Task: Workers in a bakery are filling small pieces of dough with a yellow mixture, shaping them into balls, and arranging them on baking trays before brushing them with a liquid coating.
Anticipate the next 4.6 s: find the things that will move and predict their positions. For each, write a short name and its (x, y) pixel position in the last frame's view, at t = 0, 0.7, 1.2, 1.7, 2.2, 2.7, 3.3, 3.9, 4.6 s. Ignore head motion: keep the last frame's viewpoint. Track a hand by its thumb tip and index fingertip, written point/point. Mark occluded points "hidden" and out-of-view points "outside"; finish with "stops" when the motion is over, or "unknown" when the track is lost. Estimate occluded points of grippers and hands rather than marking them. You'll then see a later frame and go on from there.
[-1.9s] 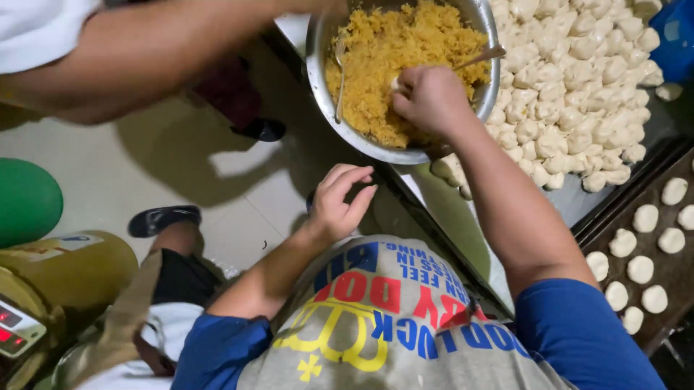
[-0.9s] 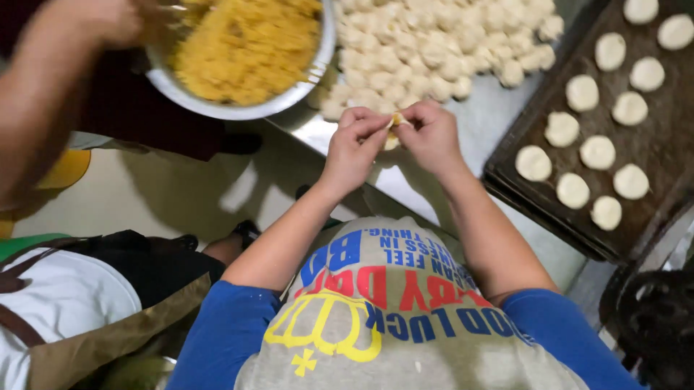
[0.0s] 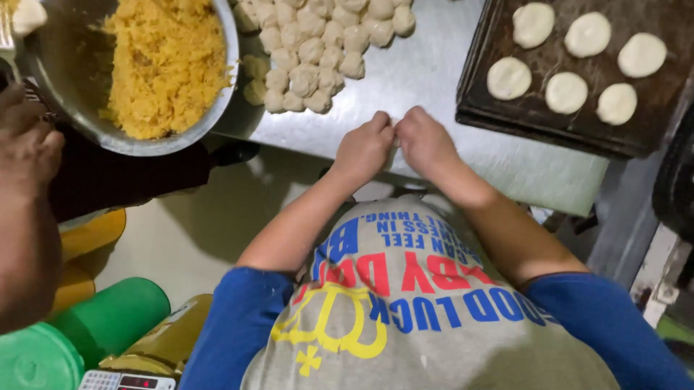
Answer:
small white dough piece: (396, 134) (397, 136) (392, 143) (385, 131) (384, 140) (378, 133) (377, 139) (667, 45) outside
left hand: (391, 135)/(388, 133) (394, 143)/(392, 145) (392, 141)/(390, 135) (381, 171)/(389, 133) (382, 172)/(386, 132) (378, 170)/(378, 131) (371, 167)/(368, 133) (376, 152)/(365, 114) (353, 126)/(335, 108)
right hand: (395, 135)/(398, 133) (407, 141)/(411, 137) (404, 140)/(403, 128) (382, 172)/(394, 130) (377, 176)/(392, 130) (378, 176)/(388, 133) (387, 138)/(397, 128) (601, 47)/(623, 18) (625, 9)/outside

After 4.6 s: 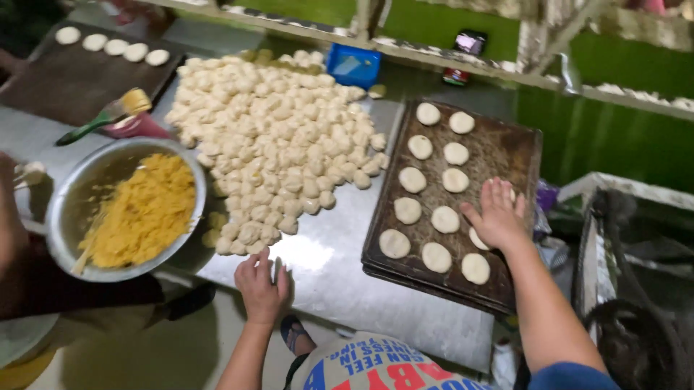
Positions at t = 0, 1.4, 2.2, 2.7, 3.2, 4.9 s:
small white dough piece: (506, 196) hidden (492, 191) stops
small white dough piece: hidden (231, 256) (289, 267) (329, 261) (317, 271) (185, 256)
left hand: (281, 267)/(266, 251) (228, 250)/(221, 251) (275, 253)/(280, 261) (311, 242)/(317, 260) (312, 271)/(311, 274) (35, 375)/(27, 314)
right hand: (461, 203)/(488, 180) (302, 272)/(301, 264) (283, 269)/(286, 259) (330, 229)/(331, 245) (325, 280)/(319, 276) (191, 266)/(198, 256)

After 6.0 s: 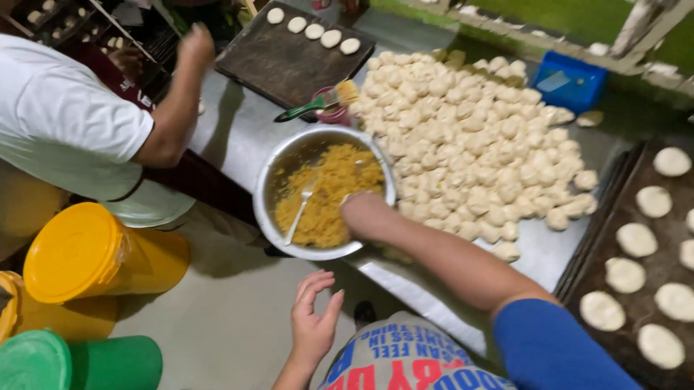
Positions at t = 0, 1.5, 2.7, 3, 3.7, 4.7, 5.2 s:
small white dough piece: (348, 200) (358, 196) (465, 289) (486, 305) (466, 323) (467, 320) (647, 302)
left hand: (338, 293)/(335, 284) (345, 231)/(341, 219) (467, 289)/(464, 273) (480, 297)/(482, 294) (469, 331)/(468, 331) (463, 329)/(467, 317) (462, 312)/(461, 296)
right hand: (353, 230)/(353, 221) (368, 204)/(360, 189) (474, 288)/(469, 280) (487, 311)/(486, 288) (476, 327)/(476, 325) (477, 330)/(479, 315) (666, 331)/outside

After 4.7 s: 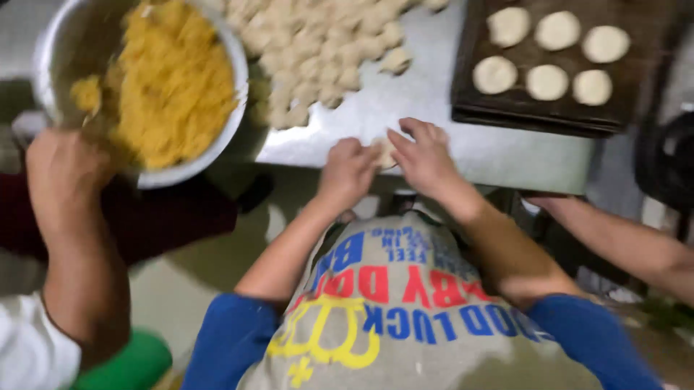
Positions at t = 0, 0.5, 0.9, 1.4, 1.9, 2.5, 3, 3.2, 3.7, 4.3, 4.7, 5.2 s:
small white dough piece: (383, 153) (531, 40) outside stops
small white dough piece: (396, 61) (396, 61) (396, 61) (401, 73) (402, 102) (382, 99) (391, 104) (393, 118) (341, 152) (181, 70) (199, 58) (328, 78)
left hand: (378, 162)/(378, 149) (368, 146)/(361, 131) (403, 128)/(388, 112) (406, 74)/(397, 53) (402, 104)/(395, 93) (386, 91)/(369, 105) (388, 94)/(390, 105) (379, 107)/(377, 111) (385, 157)/(308, 128) (202, 185)/(187, 178) (175, 82)/(171, 66) (315, 82)/(310, 82)
right hand: (391, 156)/(388, 141) (542, 58)/(569, 29) outside (511, 105)/(498, 102) (408, 108)/(407, 82) (408, 53)/(382, 93) (403, 103)/(388, 89) (400, 118)/(391, 110) (340, 142)/(341, 137) (188, 86)/(181, 69) (207, 52)/(208, 43) (321, 79)/(323, 68)

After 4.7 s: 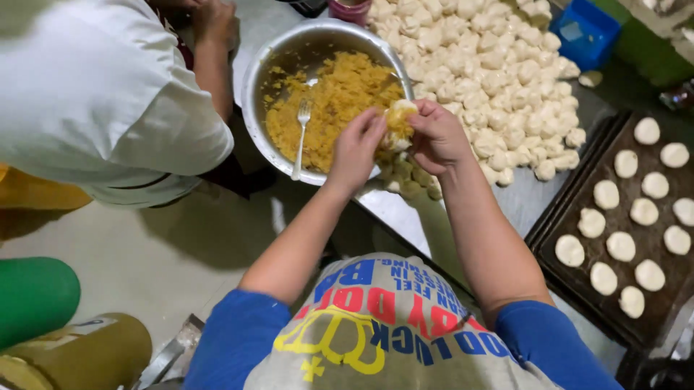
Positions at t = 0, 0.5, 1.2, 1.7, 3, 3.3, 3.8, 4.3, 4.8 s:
small white dough piece: (399, 119) (466, 185) (463, 247) (465, 248) outside outside outside stops
left hand: (383, 126)/(376, 112) (453, 180)/(446, 177) (458, 250)/(457, 244) (460, 244)/(458, 240) (461, 231)/(454, 221) (459, 233)/(454, 221) (597, 295)/(603, 253) (593, 298)/(594, 251) (633, 278)/(623, 225)
right hand: (404, 118)/(406, 113) (457, 180)/(461, 173) (458, 240)/(457, 237) (467, 248)/(469, 241) outside (683, 196)/outside (650, 166)/(666, 145) (621, 140)/(638, 118) (623, 182)/(644, 164)

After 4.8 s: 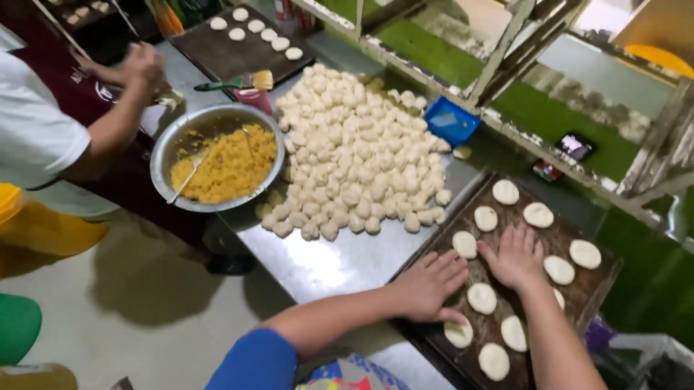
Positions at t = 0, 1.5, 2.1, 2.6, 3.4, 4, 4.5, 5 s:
left hand: (461, 324)/(463, 272) (481, 276)/(483, 250) (470, 309)/(485, 275) (463, 362)/(480, 317) (491, 340)/(501, 305) (506, 306)/(515, 266) (511, 295)/(520, 262) (469, 318)/(476, 272)
right hand: (479, 237)/(510, 225) (449, 314)/(477, 282) (459, 335)/(492, 298) (446, 375)/(479, 337) (476, 340)/(511, 323) (494, 314)/(534, 301) (508, 298)/(541, 284) (499, 313)/(524, 289)

